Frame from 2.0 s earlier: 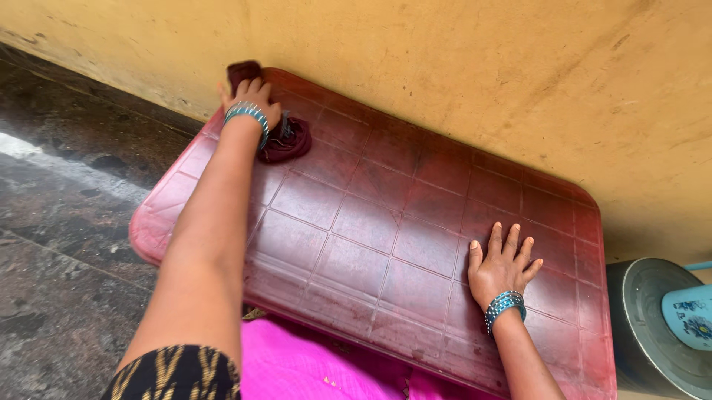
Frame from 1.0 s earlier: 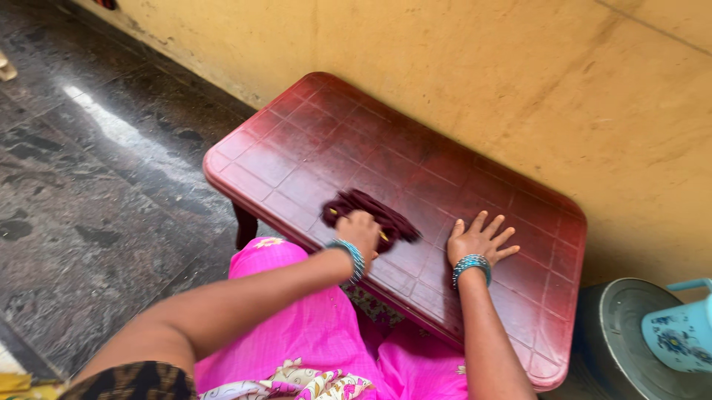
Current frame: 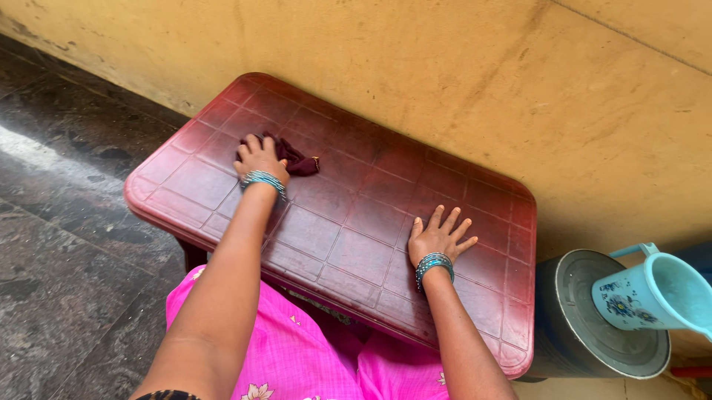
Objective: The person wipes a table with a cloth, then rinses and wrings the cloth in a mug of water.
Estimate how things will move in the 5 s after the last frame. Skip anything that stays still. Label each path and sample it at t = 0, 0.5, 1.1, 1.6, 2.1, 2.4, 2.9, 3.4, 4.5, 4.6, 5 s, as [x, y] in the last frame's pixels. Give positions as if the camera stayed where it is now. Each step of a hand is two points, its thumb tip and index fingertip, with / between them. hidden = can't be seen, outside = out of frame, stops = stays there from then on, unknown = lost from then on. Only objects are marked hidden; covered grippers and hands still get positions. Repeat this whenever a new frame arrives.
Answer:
maroon cloth: [284, 154] [405, 225] [257, 141] [383, 227] [400, 187] [389, 180] [400, 198] [343, 211] [456, 278] [418, 274] [341, 254]
left hand: [286, 164]/[266, 135] [392, 218]/[397, 209] [256, 155]/[236, 129] [389, 260]/[394, 243] [359, 164]/[352, 179] [359, 180]/[353, 149] [405, 231]/[417, 225] [338, 161]/[334, 151] [349, 207]/[350, 180] [350, 205]/[350, 179] [349, 188]/[348, 182]
right hand: [419, 219]/[444, 206] [423, 226]/[445, 206] [418, 214]/[433, 199] [438, 208]/[445, 197] [485, 206]/[488, 199] [465, 204]/[468, 197] [437, 199]/[443, 198] [314, 251]/[308, 226] [444, 291]/[470, 316] [400, 296]/[429, 306] [347, 277]/[354, 264]

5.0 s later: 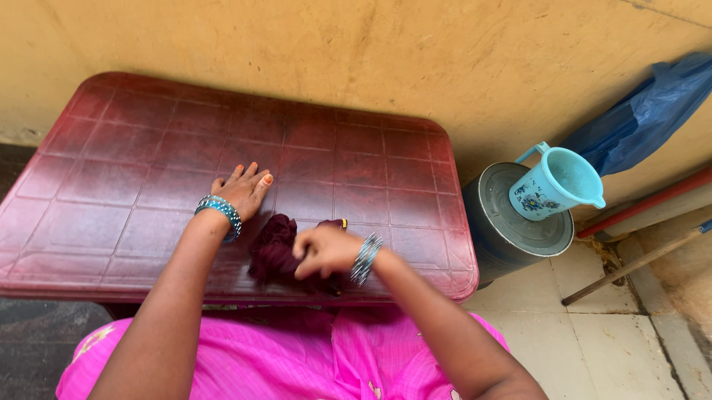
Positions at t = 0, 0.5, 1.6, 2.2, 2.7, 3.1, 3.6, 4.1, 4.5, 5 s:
maroon cloth: [285, 251] [388, 192] [381, 134] [384, 145] [211, 236] [337, 153] [334, 149] [139, 97] [88, 158] [337, 239]
left hand: [270, 179]/[266, 172] [270, 188]/[266, 177] [265, 193]/[249, 164] [266, 193]/[252, 167] [176, 135]/[198, 137] [249, 150]/[242, 136] [372, 166]/[369, 148] [182, 103]/[163, 92] [134, 171]/[110, 153] [354, 269]/[352, 242]
right hand: [298, 275]/[301, 258] [427, 171]/[424, 175] [387, 172]/[371, 146] [371, 179]/[356, 156] [252, 258]/[203, 253] [379, 159]/[399, 140] [385, 171]/[404, 154] stops

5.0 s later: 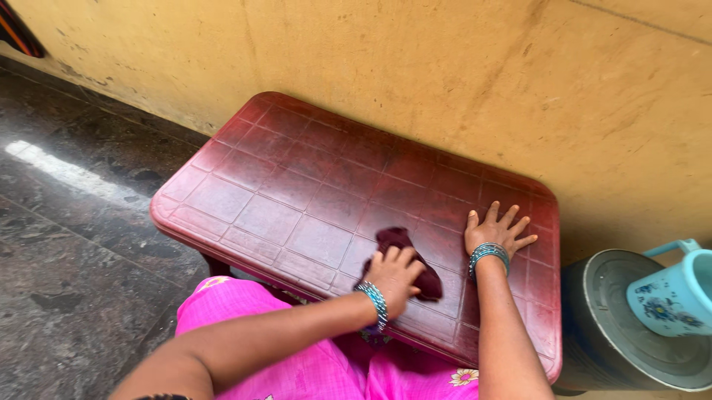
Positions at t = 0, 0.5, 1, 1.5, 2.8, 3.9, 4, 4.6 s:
maroon cloth: [405, 261] [313, 169] [356, 183] [426, 231] outside [355, 162] [382, 156] [551, 220]
left hand: [412, 293]/[418, 267] [292, 157]/[271, 144] [379, 205]/[366, 189] [341, 193]/[335, 167] [341, 192]/[333, 177] [331, 168]/[324, 164] [331, 173]/[325, 173] [335, 185]/[319, 189]
right hand: [473, 212]/[500, 201] [478, 211]/[504, 201] [477, 212]/[503, 202] [454, 195]/[455, 197] [631, 371]/[619, 349] [348, 183]/[347, 165] [375, 175]/[374, 159] [524, 228]/[540, 216]

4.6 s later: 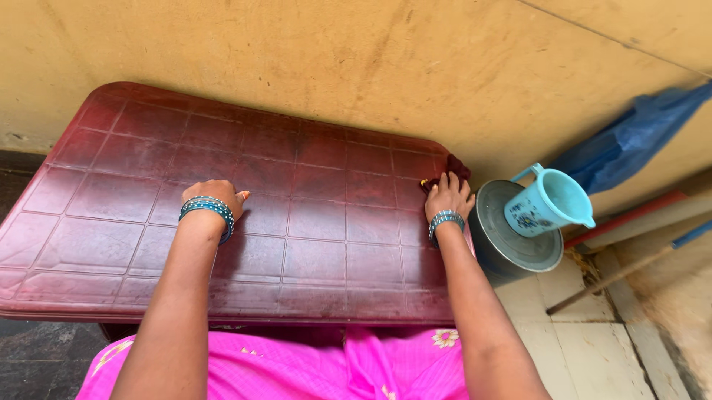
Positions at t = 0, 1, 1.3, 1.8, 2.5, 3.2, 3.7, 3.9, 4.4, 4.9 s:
maroon cloth: [451, 174] [277, 235] [172, 235] [184, 139] [443, 173] [378, 247] [156, 246] [145, 206] [205, 130] [93, 203]
left hand: [247, 192]/[226, 200] [222, 186]/[210, 177] [134, 184]/[119, 178] [169, 193]/[142, 170] [183, 206]/[150, 181] [218, 206]/[207, 188] [111, 169]/[99, 160] outside outside outside
right hand: [434, 188]/[444, 174] [260, 275]/[243, 256] [136, 273]/[109, 255] [177, 160]/[168, 142] [433, 190]/[441, 173] [358, 272]/[354, 248] [128, 282]/[87, 267] [135, 196]/[94, 179] [161, 144]/[160, 124] [44, 261]/[5, 244]

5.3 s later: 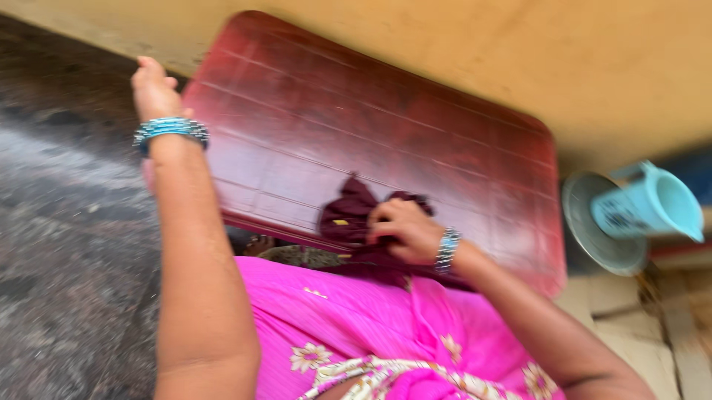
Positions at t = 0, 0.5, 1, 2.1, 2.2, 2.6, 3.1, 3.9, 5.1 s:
maroon cloth: [362, 217] [609, 303] outside [468, 177] [468, 177] [468, 177] [468, 177] [468, 177] [464, 165]
light blue floral plastic mug: [645, 204] [645, 204] [645, 204] [645, 204] [645, 204] [638, 223] [635, 216] [412, 98] [396, 131]
left hand: [147, 59]/[162, 68] [247, 74]/[249, 76] [449, 194]/[451, 171] [576, 190]/[567, 182] [606, 205]/[596, 199] [630, 205]/[607, 204] [607, 206]/[598, 205] [393, 101]/[387, 96] [369, 130]/[369, 130]
right hand: [397, 246]/[377, 245] [640, 299]/[622, 295] outside [666, 254]/[650, 248] [662, 266]/[631, 249] [667, 268]/[638, 246] [677, 263]/[655, 240] [534, 186]/[533, 164] [505, 151]/[506, 144]

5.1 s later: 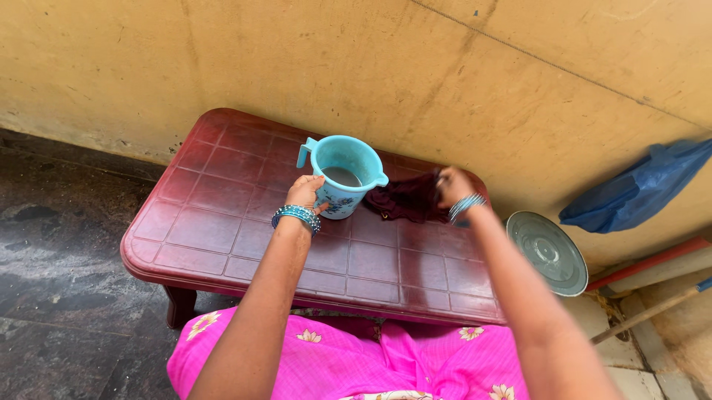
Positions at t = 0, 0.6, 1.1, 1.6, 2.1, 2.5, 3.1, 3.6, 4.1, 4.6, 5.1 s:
maroon cloth: [406, 198] [394, 154] [376, 90] [342, 179] hidden hidden hidden [346, 175] [368, 117] [363, 144] [340, 162]
left hand: [321, 177]/[322, 177] [318, 175]/[308, 174] [316, 177]/[305, 174] [314, 169]/[305, 154] [319, 169]/[311, 154] [319, 171]/[311, 154] [319, 175]/[313, 156] [319, 166]/[316, 144] [354, 182]/[338, 123] [338, 168]/[315, 117] [339, 162]/[308, 115]

